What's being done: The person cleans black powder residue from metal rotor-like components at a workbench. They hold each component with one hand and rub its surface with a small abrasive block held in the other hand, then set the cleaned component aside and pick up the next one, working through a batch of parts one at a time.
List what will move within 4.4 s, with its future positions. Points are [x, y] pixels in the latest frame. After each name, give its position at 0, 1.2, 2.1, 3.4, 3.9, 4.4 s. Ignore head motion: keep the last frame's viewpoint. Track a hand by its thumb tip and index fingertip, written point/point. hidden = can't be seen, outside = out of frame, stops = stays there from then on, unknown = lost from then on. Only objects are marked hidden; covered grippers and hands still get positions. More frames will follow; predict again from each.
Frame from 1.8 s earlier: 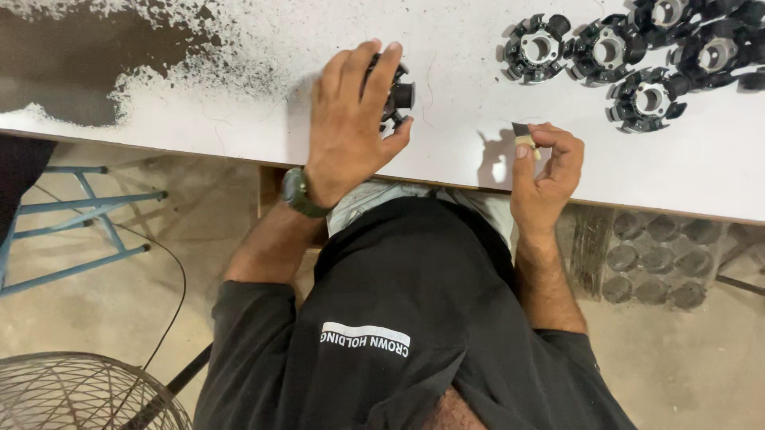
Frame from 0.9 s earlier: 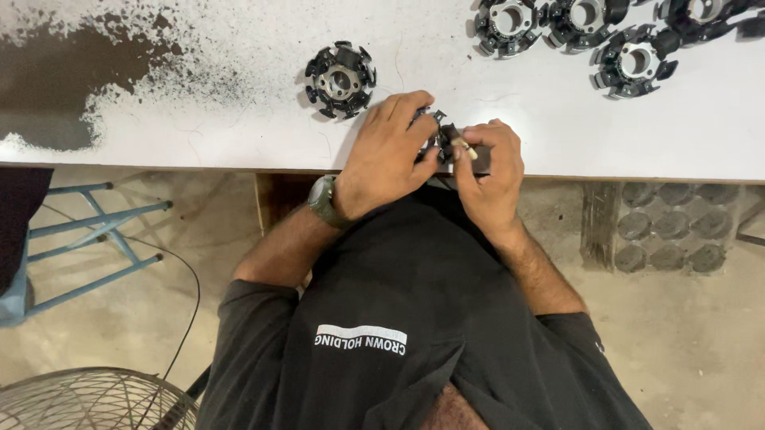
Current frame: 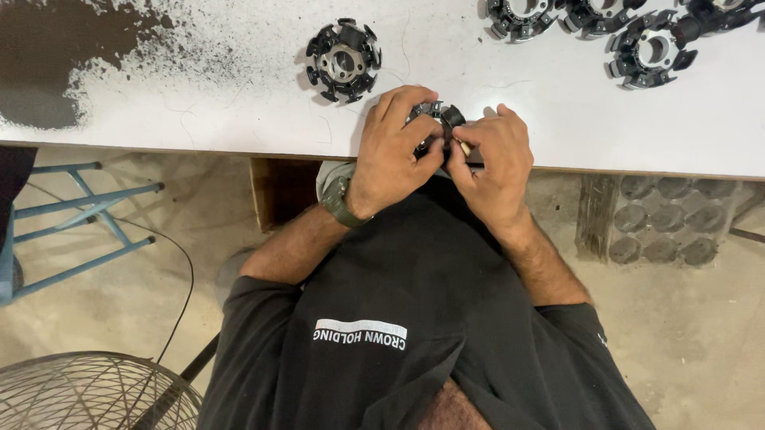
small blade with tape-wrapped grip: [461, 145] [470, 140] [464, 146] [453, 143] [577, 78] [494, 147]
black stator with metal hub: [435, 131] [429, 132] [438, 139] [435, 138] [558, 84] [573, 74]
black stator with metal hub: [343, 61] [343, 61] [343, 61] [343, 61] [348, 63] [424, 120]
left hand: [435, 145]/[433, 134] [415, 124]/[404, 106] [430, 126]/[433, 113] [420, 133]/[418, 122] [386, 113]/[333, 48] [440, 154]/[444, 79]
right hand: [455, 142]/[461, 133] [467, 138]/[474, 130] [458, 141]/[466, 136] [448, 142]/[450, 135] [574, 92]/[586, 87] [490, 155]/[504, 150]

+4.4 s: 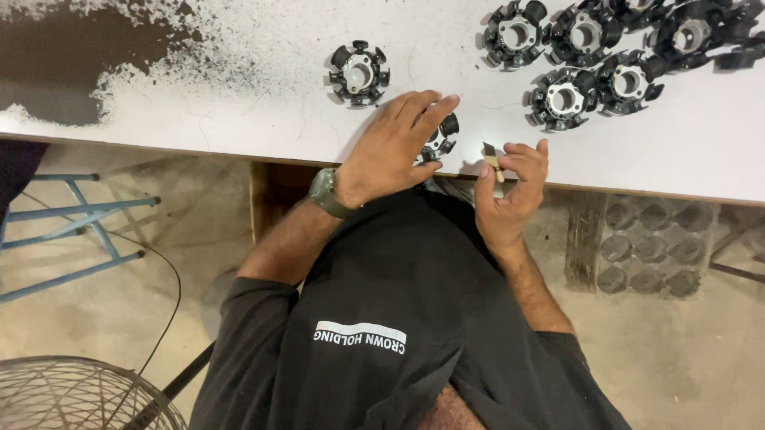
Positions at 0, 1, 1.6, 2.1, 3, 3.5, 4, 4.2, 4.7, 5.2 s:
small blade with tape-wrapped grip: [493, 160] [456, 143] [458, 142] [455, 143] [467, 138] [470, 137] [461, 152] stops
black stator with metal hub: [427, 131] [431, 129] [430, 133] [432, 132] [431, 131] [433, 132] [439, 139] stops
left hand: [441, 166]/[448, 92] [432, 141]/[431, 131] [431, 131]/[425, 124] [431, 131]/[429, 121] [431, 125]/[425, 112] [425, 119]/[430, 109] [430, 128]/[433, 115] [430, 128]/[432, 118] [431, 128]/[429, 119] [424, 140]/[424, 126]
right hand: [489, 168]/[503, 163] [452, 144]/[456, 134] [453, 145]/[460, 133] [452, 141]/[454, 131] [459, 133]/[467, 127] [461, 135]/[468, 126] [454, 146]/[459, 140] stops

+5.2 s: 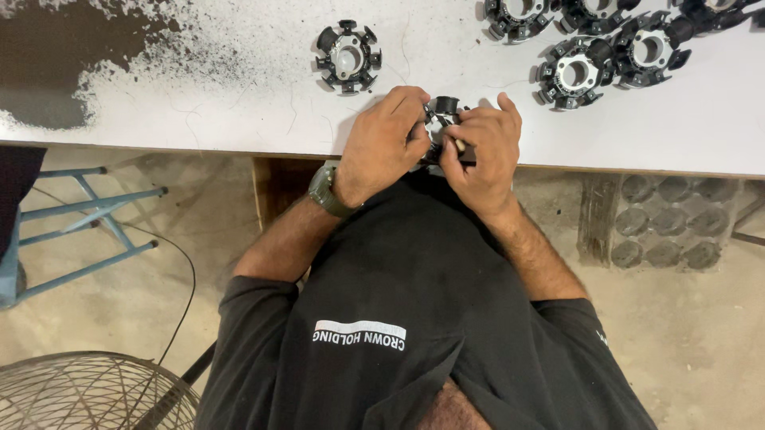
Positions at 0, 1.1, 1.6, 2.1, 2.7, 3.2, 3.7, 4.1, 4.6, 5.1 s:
small blade with tape-wrapped grip: [455, 141] [516, 78] [515, 112] [475, 122] [468, 103] [467, 135] [462, 138] [458, 146] [456, 141] [462, 141]
black stator with metal hub: [438, 130] [497, 77] [518, 45] stops
black stator with metal hub: [348, 57] [345, 65] [411, 116] [440, 119] [433, 127] stops
left hand: [420, 128]/[419, 113] [371, 93]/[339, 48] [397, 148]/[421, 65] [446, 133]/[438, 101] [390, 147]/[389, 135] [430, 130]/[435, 107] [430, 133]/[432, 119] [431, 128]/[432, 118] [431, 137]/[429, 129] [430, 126]/[425, 122]
right hand: [448, 135]/[454, 129] [511, 76]/[511, 69] [513, 120]/[526, 111] [471, 124]/[478, 113] [464, 106]/[471, 96] [465, 136]/[476, 127] [457, 139]/[466, 127] [452, 144]/[457, 136] [451, 137]/[456, 129] [454, 140]/[462, 130]

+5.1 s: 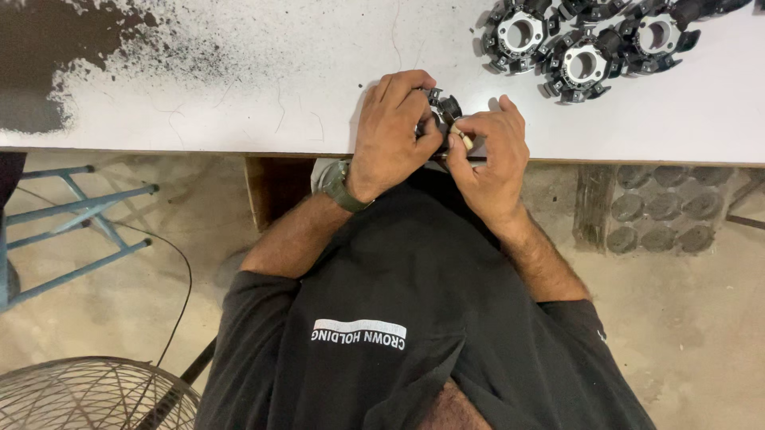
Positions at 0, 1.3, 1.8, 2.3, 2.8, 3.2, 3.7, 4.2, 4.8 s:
left hand: [428, 121]/[424, 117] [433, 125]/[429, 117] [432, 127]/[430, 116] [428, 125]/[429, 118] [429, 125]/[427, 117] [429, 125]/[429, 117] [415, 121]/[404, 108] [427, 119]/[423, 102] [426, 120]/[424, 103]

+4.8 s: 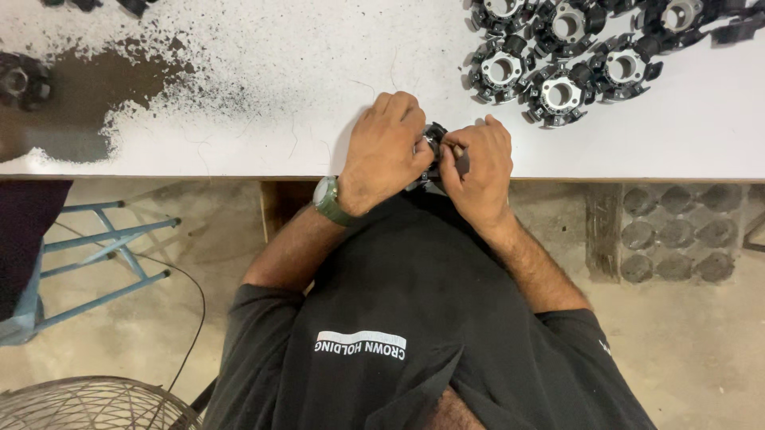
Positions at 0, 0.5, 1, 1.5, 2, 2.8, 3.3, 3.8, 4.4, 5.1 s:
small blade with tape-wrapped grip: [455, 150] [451, 154] [448, 169] [451, 171] [458, 159] [456, 46] [424, 130] [423, 112] stops
black stator with metal hub: [558, 94] [558, 94] [558, 94] [558, 94] [558, 94] [558, 94] [558, 94] [546, 85] [631, 47] outside
black stator with metal hub: [501, 69] [501, 69] [501, 69] [501, 69] [501, 69] [501, 69] [501, 69] [501, 69] [501, 46] outside
black stator with metal hub: [426, 155] [420, 152] [424, 155] [424, 157] [425, 148] [417, 48] [428, 31] [428, 18] [490, 37] outside
black stator with metal hub: [501, 5] [501, 5] [501, 5] [501, 5] [501, 5] [501, 5] [501, 5] [501, 5] [501, 5] outside
black stator with metal hub: [623, 68] [623, 68] [623, 68] [623, 68] [623, 68] [623, 68] [623, 68] [623, 68] [620, 53] outside
black stator with metal hub: [567, 24] [567, 24] [567, 24] [567, 24] [567, 24] [567, 24] [567, 24] [567, 24] [567, 24] [558, 7]
left hand: [421, 143]/[419, 127] [403, 143]/[408, 135] [413, 144]/[415, 131] [409, 155]/[407, 148] [413, 153]/[412, 141] [389, 155]/[388, 148] [320, 117]/[318, 111] [443, 55]/[446, 5] [515, 82]/[502, 44] [514, 18]/outside
right hand: [447, 148]/[450, 139] [444, 146]/[447, 137] [437, 160]/[440, 152] [437, 161]/[441, 153] [435, 153]/[433, 146] [429, 56]/[431, 48] [429, 145]/[431, 129] [518, 114]/[546, 90] [577, 69]/[626, 53] [542, 30]/[581, 0]

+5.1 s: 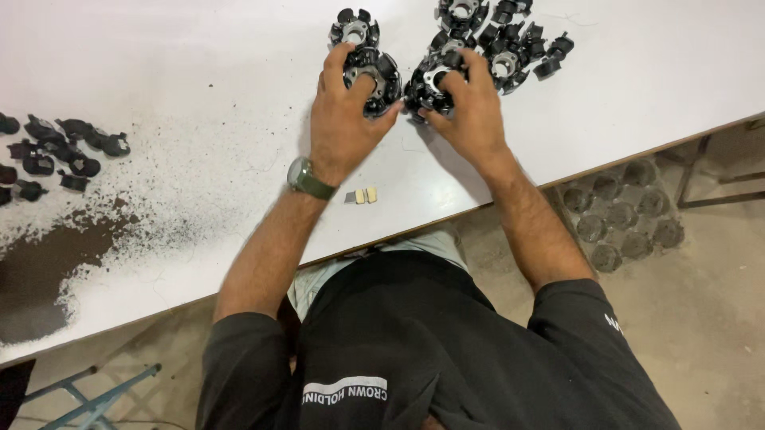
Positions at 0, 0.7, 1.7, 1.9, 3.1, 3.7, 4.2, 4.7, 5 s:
small blade with tape-wrapped grip: [361, 196] [361, 196] [361, 196] [361, 196] [361, 196] [361, 196] [361, 196] [332, 238] [315, 263]
black stator with metal hub: [442, 81] [620, 118] hidden hidden hidden hidden hidden hidden hidden
black stator with metal hub: [374, 87] [503, 139] outside outside outside outside outside hidden hidden
black stator with metal hub: [369, 80] [501, 132] outside outside outside outside outside hidden hidden
black stator with metal hub: [375, 93] [501, 145] outside outside outside outside outside hidden hidden
black stator with metal hub: [435, 88] [602, 114] hidden hidden hidden hidden hidden hidden hidden
black stator with metal hub: [427, 96] [581, 117] hidden hidden hidden hidden hidden hidden hidden
black stator with metal hub: [453, 50] [453, 50] [406, 15] outside outside outside hidden hidden hidden
black stator with metal hub: [503, 68] [503, 68] [519, 31] outside outside outside outside hidden hidden
black stator with metal hub: [355, 32] [355, 32] [355, 32] [355, 32] outside outside hidden hidden hidden
left hand: [397, 112]/[374, 92] [513, 156]/[510, 124] [421, 46]/[402, 24] [382, 24]/outside outside outside [343, 100]/[340, 85] [357, 202]/[355, 193] [286, 283]/[276, 275]
right hand: [425, 112]/[442, 86] [578, 131]/[616, 117] [488, 52]/[509, 32] [464, 1]/outside outside outside outside [368, 90]/[391, 39] [273, 171]/[277, 111]

